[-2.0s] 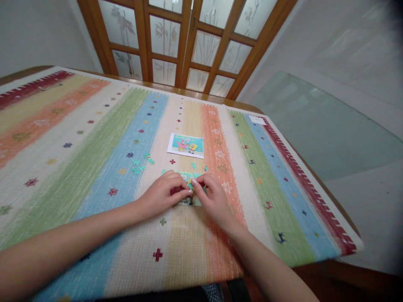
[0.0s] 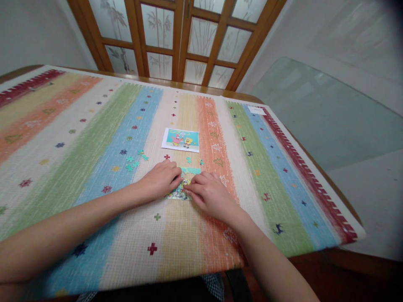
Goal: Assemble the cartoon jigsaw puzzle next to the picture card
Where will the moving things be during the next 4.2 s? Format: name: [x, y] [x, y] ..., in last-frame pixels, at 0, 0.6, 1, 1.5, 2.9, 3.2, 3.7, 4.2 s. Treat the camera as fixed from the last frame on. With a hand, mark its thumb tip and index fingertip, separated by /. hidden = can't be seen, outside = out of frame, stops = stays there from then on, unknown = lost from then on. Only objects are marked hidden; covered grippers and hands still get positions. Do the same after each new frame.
teal and orange jigsaw piece: [201, 163] [201, 163] [201, 163] [201, 163] [199, 164] [196, 176] [191, 186] [189, 186]
left hand: [183, 178]/[176, 182] [181, 180]/[175, 181] [171, 168]/[167, 172] [163, 180]/[171, 177] [173, 201]/[186, 186] stops
right hand: [187, 192]/[185, 192] [186, 192]/[183, 187] [186, 191]/[185, 190] [193, 183]/[189, 182] [202, 165]/[201, 162] [198, 177]/[195, 174] [194, 186]/[193, 187] [194, 187]/[190, 187]

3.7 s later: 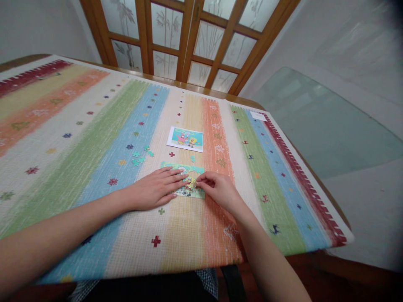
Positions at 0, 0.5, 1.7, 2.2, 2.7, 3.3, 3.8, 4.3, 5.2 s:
left hand: [177, 196]/[190, 183] [177, 197]/[190, 183] [176, 196]/[189, 189] [176, 198]/[193, 189] [177, 199]/[191, 190] [177, 199]/[192, 189] [177, 200]/[191, 190] [177, 199]/[192, 189] [143, 146]/[143, 144]
right hand: [198, 183]/[196, 185] [198, 185]/[193, 185] [197, 185]/[192, 184] [198, 186]/[192, 186] [200, 187]/[195, 188] [200, 187]/[194, 188] [200, 185]/[196, 187] [200, 183]/[195, 184] [208, 171]/[203, 171]

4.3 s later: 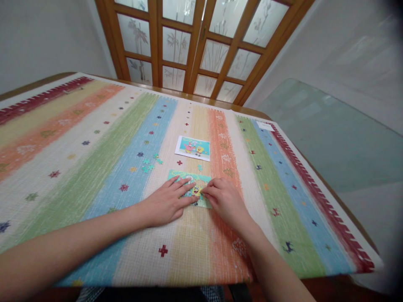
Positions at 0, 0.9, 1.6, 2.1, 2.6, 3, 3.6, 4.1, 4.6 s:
teal jigsaw piece: hidden hidden hidden hidden [150, 166] [152, 165] [197, 189] [213, 183] [208, 194]
left hand: [184, 208]/[199, 199] [152, 154]/[152, 152] [155, 169]/[156, 160] [143, 169]/[148, 160] [151, 169]/[151, 164] [150, 166]/[150, 166] [179, 193]/[181, 192] [187, 201]/[192, 197] [191, 220]/[200, 205]
right hand: [207, 193]/[202, 193] [215, 181]/[211, 181] [213, 181]/[209, 181] [214, 182]/[209, 182] [212, 181]/[208, 182] [215, 180]/[211, 180] [200, 186]/[197, 200] [212, 183]/[212, 194] [209, 193]/[212, 202]

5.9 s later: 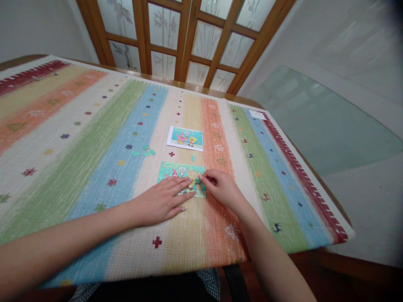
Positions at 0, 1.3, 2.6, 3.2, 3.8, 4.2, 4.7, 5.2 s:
teal jigsaw piece: [198, 179] [192, 172] hidden hidden [201, 159] stops
turquoise patterned jigsaw piece: [193, 159] [193, 159] [193, 157] [191, 158] [193, 173] stops
right hand: [201, 178]/[203, 185] [194, 172]/[194, 172] [194, 160]/[195, 158] [193, 160]/[194, 158] [199, 172]/[194, 174] [200, 173]/[193, 176] [198, 172]/[191, 176] [195, 174]/[189, 178]

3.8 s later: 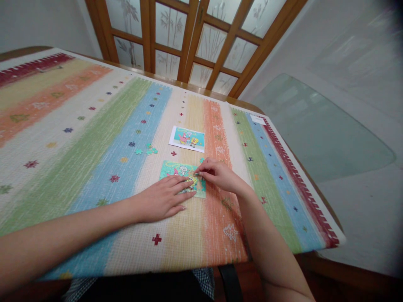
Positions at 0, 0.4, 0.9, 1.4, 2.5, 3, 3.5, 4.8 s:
left hand: [185, 209]/[195, 195] [185, 209]/[195, 194] [191, 207]/[194, 190] [191, 207]/[194, 189] [190, 207]/[195, 189] [191, 205]/[194, 188] [191, 204]/[194, 188] [148, 144]/[150, 142]

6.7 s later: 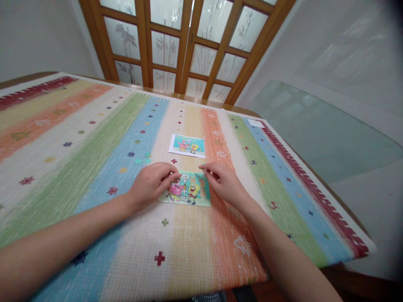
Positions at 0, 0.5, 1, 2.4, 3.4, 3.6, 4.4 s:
teal jigsaw piece: [179, 174] [191, 186] [199, 171] stops
left hand: [179, 174]/[176, 179] [188, 198]/[189, 195] [184, 190]/[185, 187] [183, 198]/[194, 185] [166, 167]/[175, 162] stops
right hand: [205, 174]/[198, 171] [186, 185]/[189, 194] [198, 171]/[200, 176] [201, 167]/[203, 173] stops

